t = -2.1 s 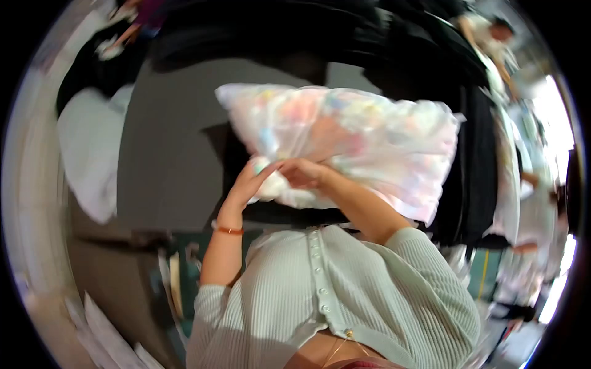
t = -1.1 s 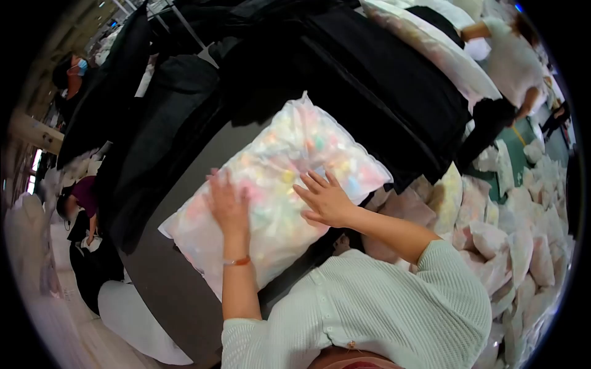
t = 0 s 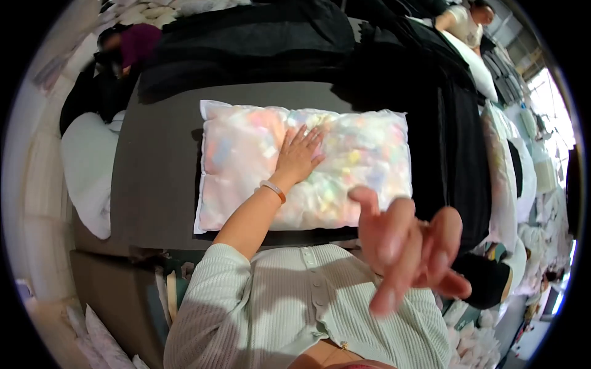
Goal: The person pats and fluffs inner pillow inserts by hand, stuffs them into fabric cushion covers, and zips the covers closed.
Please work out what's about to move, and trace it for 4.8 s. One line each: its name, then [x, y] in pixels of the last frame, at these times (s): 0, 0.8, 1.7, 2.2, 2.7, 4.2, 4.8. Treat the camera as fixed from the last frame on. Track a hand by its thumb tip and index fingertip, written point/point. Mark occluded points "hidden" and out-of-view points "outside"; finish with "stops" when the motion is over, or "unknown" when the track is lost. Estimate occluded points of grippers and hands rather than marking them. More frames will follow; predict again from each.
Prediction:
white pillow insert with multicolored filling: [303, 169] [306, 169] [323, 162] [319, 163] [336, 171] [344, 216] [266, 183]
black velvet zippered cushion cover: [300, 237] [300, 237] [300, 237] [300, 237] [300, 237] [260, 187] [220, 158]
left hand: [323, 156]/[321, 132] [355, 151]/[351, 132] [289, 149]/[285, 125] [224, 142]/[209, 131] [320, 188]/[322, 174] [276, 148]/[279, 143] [266, 95]/[268, 91]
right hand: [466, 281]/[419, 267] [440, 242]/[423, 223] [351, 164]/[367, 140] [392, 152]/[415, 139] [338, 164]/[346, 150] [375, 222]/[392, 210] [266, 170]/[279, 160]

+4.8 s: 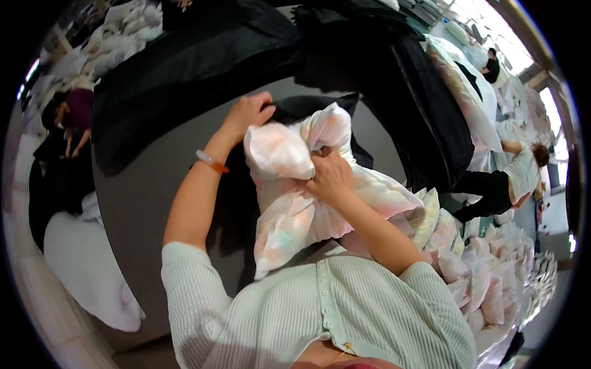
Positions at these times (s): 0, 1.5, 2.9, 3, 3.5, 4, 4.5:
white pillow insert with multicolored filling: [309, 189] [321, 192] [312, 191] [310, 193] [307, 207] [283, 211] [312, 190]
black velvet zippered cushion cover: [240, 189] [305, 134] [306, 131] [304, 131] [266, 159] [243, 167] [264, 150]
left hand: [271, 107]/[267, 103] [356, 139]/[356, 138] [249, 178]/[243, 170] [246, 174]/[241, 168] [259, 191]/[249, 194] [227, 211]/[222, 219] [227, 215]/[220, 213]
right hand: [304, 177]/[311, 162] [343, 113]/[346, 110] [293, 171]/[289, 143] [295, 172]/[289, 146] [252, 195]/[250, 187] [229, 217]/[220, 209] [273, 223]/[259, 216]

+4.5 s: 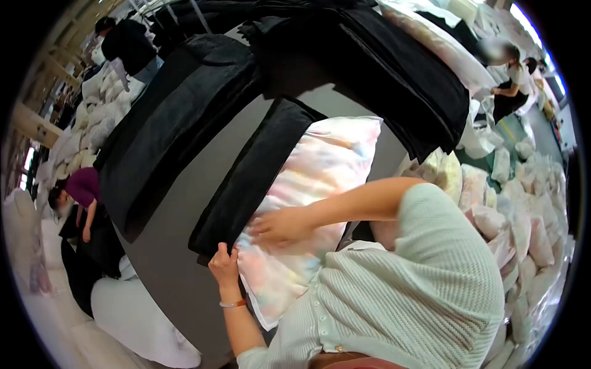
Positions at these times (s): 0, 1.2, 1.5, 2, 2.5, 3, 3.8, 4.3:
white pillow insert with multicolored filling: [300, 203] [317, 146] [306, 161] [295, 201] [300, 204] [300, 215] [268, 224] [283, 201]
black velvet zippered cushion cover: [254, 175] [312, 172] [316, 171] [332, 135] [321, 135] [278, 161] [275, 187] [275, 220]
left hand: [233, 247]/[225, 247] [303, 122]/[304, 95] [289, 140]/[294, 119] [332, 176]/[334, 169] [341, 157]/[339, 149] [294, 316]/[302, 323] [303, 220]/[294, 209] [334, 252]/[327, 244]
right hand: [271, 245]/[257, 242] [307, 166]/[302, 158] [315, 164]/[314, 160] [349, 166]/[348, 161] [351, 162]/[350, 154] [352, 194]/[342, 181] [304, 193]/[296, 180] [324, 191]/[318, 188]

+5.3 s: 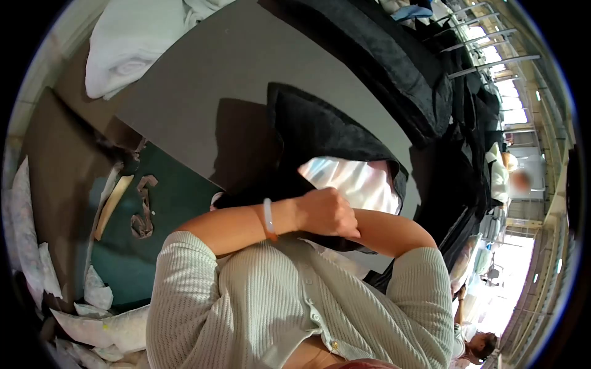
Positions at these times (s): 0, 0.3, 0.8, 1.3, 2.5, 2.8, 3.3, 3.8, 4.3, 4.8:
white pillow insert with multicolored filling: [349, 183] [341, 159] [336, 175] [331, 179] [372, 212] [370, 224] [371, 220] [378, 223] [374, 215] [368, 202]
black velvet zippered cushion cover: [319, 161] [311, 159] [314, 153] [329, 175] [378, 207] [377, 216] [378, 216] [390, 219] [388, 217] [383, 212]
left hand: [349, 231]/[336, 220] [318, 200]/[301, 188] [334, 174]/[312, 172] [287, 153]/[280, 145] [373, 195]/[385, 190] [389, 217]/[397, 217] [403, 221]/[404, 218] [391, 221]/[396, 221] [381, 220]/[385, 220] [379, 226]/[378, 222]
right hand: [306, 209]/[299, 205] [302, 190]/[291, 190] [290, 190]/[282, 180] [341, 170]/[330, 157] [366, 234]/[375, 226] [367, 248]/[377, 242] [353, 230]/[352, 230] [370, 252]/[370, 248] [375, 250]/[378, 246] [378, 229]/[385, 230]

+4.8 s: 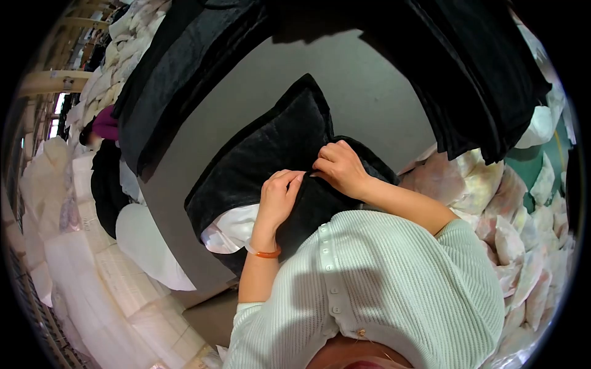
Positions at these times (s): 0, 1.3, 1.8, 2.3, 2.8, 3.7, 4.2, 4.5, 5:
white pillow insert with multicolored filling: [235, 226] [247, 218] [236, 219] [222, 230] [272, 193] [274, 200] [276, 201] [238, 206] [273, 181]
black velvet zippered cushion cover: [286, 171] [285, 170] [294, 167] [277, 172] [281, 169] [278, 180] [276, 177] [281, 172] [289, 165]
left hand: [303, 181]/[301, 177] [333, 150]/[329, 137] [334, 145]/[334, 141] [277, 192]/[277, 189] [286, 194]/[288, 176] [295, 202]/[299, 178] [293, 197]/[297, 174] [283, 177]/[288, 167] [265, 166]/[265, 162]
right hand: [315, 175]/[318, 169] [343, 130]/[347, 130] [349, 123]/[351, 126] [349, 109]/[352, 111] [352, 137]/[344, 130] [309, 206]/[306, 205] [305, 206]/[300, 207] [284, 173]/[283, 172] [294, 172]/[293, 170]

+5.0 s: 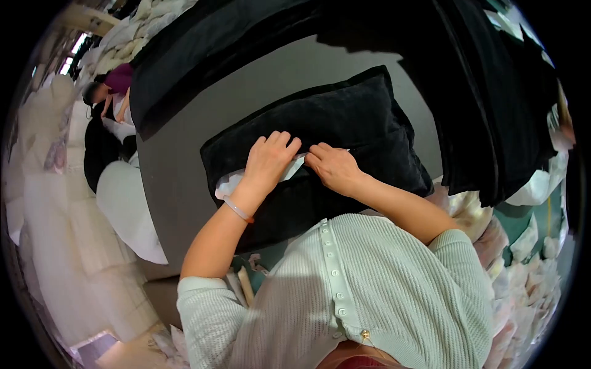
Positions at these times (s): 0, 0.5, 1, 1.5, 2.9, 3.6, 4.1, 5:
white pillow insert with multicolored filling: [291, 168] [240, 199] [310, 178] [308, 180] stops
black velvet zippered cushion cover: [312, 157] [317, 156] [312, 161] [301, 166] [295, 166] [301, 165] [297, 168] [268, 185]
left hand: [289, 151]/[291, 148] [299, 175]/[296, 169] [298, 179]/[294, 177] [295, 179]/[290, 180] [293, 179]/[295, 175] [317, 174]/[327, 172] [294, 183]/[293, 174] [299, 187]/[294, 189]
right hand: [313, 166]/[313, 163] [312, 174]/[314, 171] [342, 158]/[343, 152] [355, 168]/[363, 160] [372, 159]/[378, 161] [366, 156]/[373, 159] [334, 166]/[339, 164] [313, 179]/[305, 168]

